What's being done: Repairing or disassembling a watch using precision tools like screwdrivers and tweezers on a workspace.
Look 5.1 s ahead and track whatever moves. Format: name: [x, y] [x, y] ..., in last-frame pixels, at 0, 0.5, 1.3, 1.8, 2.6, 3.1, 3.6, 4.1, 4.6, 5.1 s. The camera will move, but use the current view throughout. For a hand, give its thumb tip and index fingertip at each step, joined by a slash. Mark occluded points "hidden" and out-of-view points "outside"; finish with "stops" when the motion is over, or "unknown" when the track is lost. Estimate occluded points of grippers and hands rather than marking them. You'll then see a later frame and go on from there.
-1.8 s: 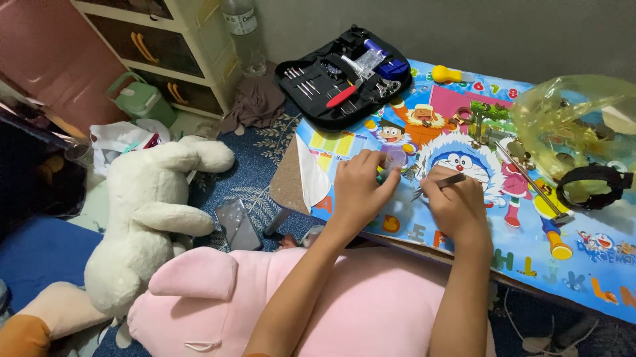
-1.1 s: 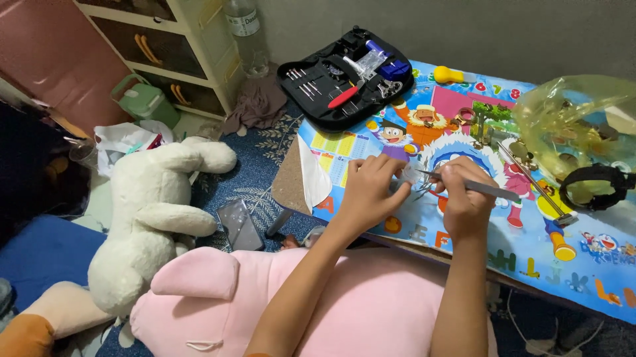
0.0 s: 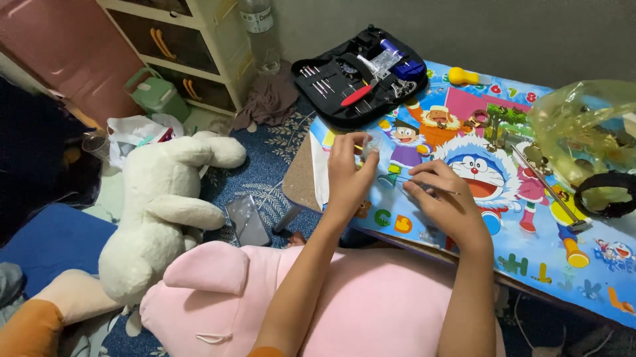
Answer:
metal tweezers: [429, 186] [432, 185] [471, 177] [459, 179] [465, 179] [473, 179] [472, 180] [472, 185] [474, 187] [478, 198]
small clear plastic parts bag: [370, 150] [377, 149] [395, 164] [404, 172] [410, 178] [419, 186] [422, 199] [432, 212] [433, 218] [431, 222]
left hand: [376, 153]/[370, 138] [381, 156]/[376, 142] [400, 172]/[395, 162] [412, 177]/[400, 165] [416, 184]/[407, 168] [418, 193]/[418, 175] [420, 208]/[422, 191] [423, 222]/[431, 205] [424, 227]/[429, 212] [424, 234]/[428, 217]
right hand: [403, 180]/[407, 190] [404, 176]/[409, 184] [449, 160]/[443, 162] [438, 166]/[433, 157] [446, 168]/[435, 161] [445, 180]/[429, 168] [445, 182]/[428, 185] [448, 188]/[460, 213] [450, 189]/[441, 199] [453, 204]/[430, 185]

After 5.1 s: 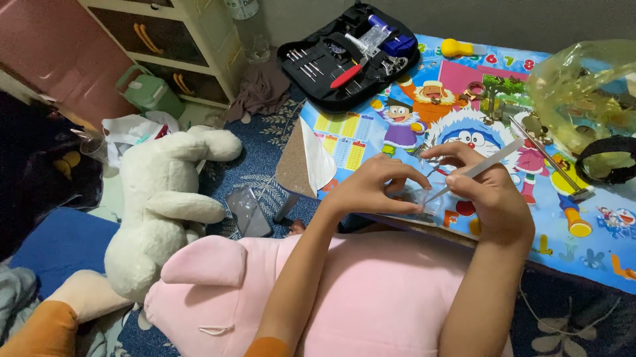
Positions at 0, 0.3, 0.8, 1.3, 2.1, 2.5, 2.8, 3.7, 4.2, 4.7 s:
metal tweezers: [475, 171] [480, 165] [475, 162] [481, 158] [535, 151] [489, 146] [489, 147] [484, 149] [499, 161] [503, 351]
small clear plastic parts bag: [428, 198] [430, 196] [428, 196] [424, 186] [405, 153] [404, 149] [406, 150] [407, 150] [406, 155] [396, 160]
left hand: [421, 211]/[425, 194] [423, 210]/[426, 188] [427, 204]/[426, 189] [428, 197]/[418, 183] [402, 158]/[396, 152] [399, 152]/[396, 145] [399, 153]/[397, 147] [399, 152]/[398, 147] [399, 158]/[394, 159] [390, 160]/[386, 161]
right hand: [449, 179]/[426, 162] [454, 172]/[440, 173] [448, 167]/[426, 157] [451, 161]/[438, 172] [498, 142]/[490, 154] [468, 150]/[466, 149] [470, 149]/[469, 147] [462, 150]/[462, 146] [477, 153]/[478, 155] [463, 307]/[432, 291]

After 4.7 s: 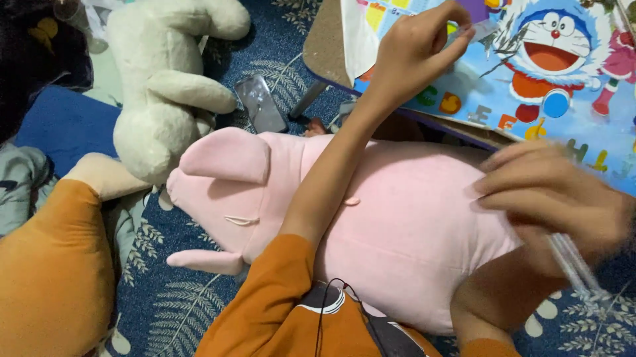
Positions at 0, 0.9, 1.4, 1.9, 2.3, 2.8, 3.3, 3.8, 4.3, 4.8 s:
metal tweezers: [566, 256] [558, 291] hidden hidden hidden [589, 47] [579, 49] [543, 46] [564, 47] [617, 57]
small clear plastic parts bag: [478, 30] [480, 30] [490, 27] [489, 29] [488, 32] [488, 34] [493, 37] [492, 25] [493, 25] [495, 34]
left hand: [469, 31]/[461, 33] [474, 32]/[468, 33] [480, 31]/[481, 25] [480, 30]/[475, 32] [481, 31]/[476, 34] [479, 33]/[482, 28] [488, 40]/[489, 29] [479, 32]/[471, 26] [481, 28]/[471, 24] [489, 47]/[472, 37]
right hand: [530, 211]/[489, 194] [480, 325]/[477, 323] unknown

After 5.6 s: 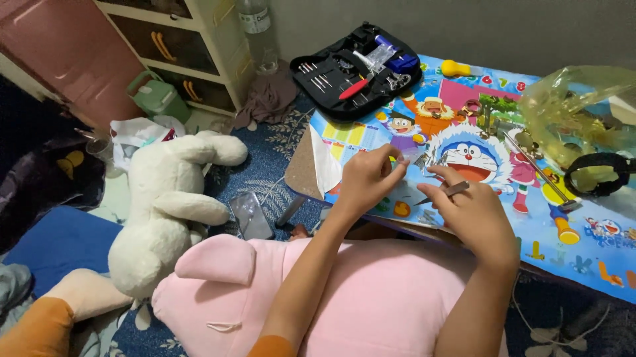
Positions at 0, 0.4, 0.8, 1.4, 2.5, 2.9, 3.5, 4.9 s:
metal tweezers: [447, 191] [437, 180] [446, 200] [445, 186] [481, 207] [547, 250] [574, 227] [443, 186]
small clear plastic parts bag: [410, 156] [412, 155] [411, 157] [407, 151] [397, 140] [398, 125] [469, 136] [415, 143]
left hand: [404, 162]/[399, 162] [405, 162]/[400, 161] [404, 162]/[400, 160] [401, 157]/[397, 155] [394, 145]/[387, 148] [395, 133]/[390, 138] [464, 144]/[457, 147] [405, 148]/[403, 145]
right hand: [426, 186]/[426, 178] [417, 188]/[420, 194] [418, 197]/[421, 197] [412, 190]/[415, 184] [443, 201]/[447, 199] [497, 223]/[505, 219] [536, 202]/[536, 201] [422, 181]/[420, 180]

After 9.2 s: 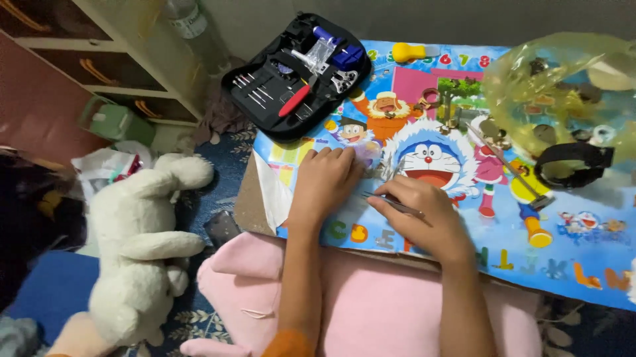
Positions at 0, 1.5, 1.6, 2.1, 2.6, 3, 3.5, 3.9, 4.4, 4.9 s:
metal tweezers: [394, 203] [400, 200] [400, 201] [398, 205] [402, 204] [428, 205] [455, 197] [451, 192] [434, 192] [428, 194]
small clear plastic parts bag: [368, 155] [376, 159] [377, 158] [378, 159] [379, 161] [378, 159] [379, 159] [383, 165] [386, 169] [389, 178]
left hand: [356, 163]/[349, 163] [364, 167]/[359, 165] [365, 167]/[360, 164] [370, 166]/[363, 163] [368, 166]/[363, 164] [365, 166]/[362, 162] [369, 167]/[357, 170] [373, 174]/[369, 170] [376, 178]/[373, 171] [379, 182]/[380, 173]
right hand: [371, 198]/[375, 197] [375, 197]/[370, 199] [375, 197]/[369, 199] [376, 200]/[370, 199] [379, 200]/[373, 199] [399, 203]/[394, 203] [428, 190]/[419, 182] [426, 177]/[418, 172] [411, 181]/[405, 175] [401, 182]/[400, 175]

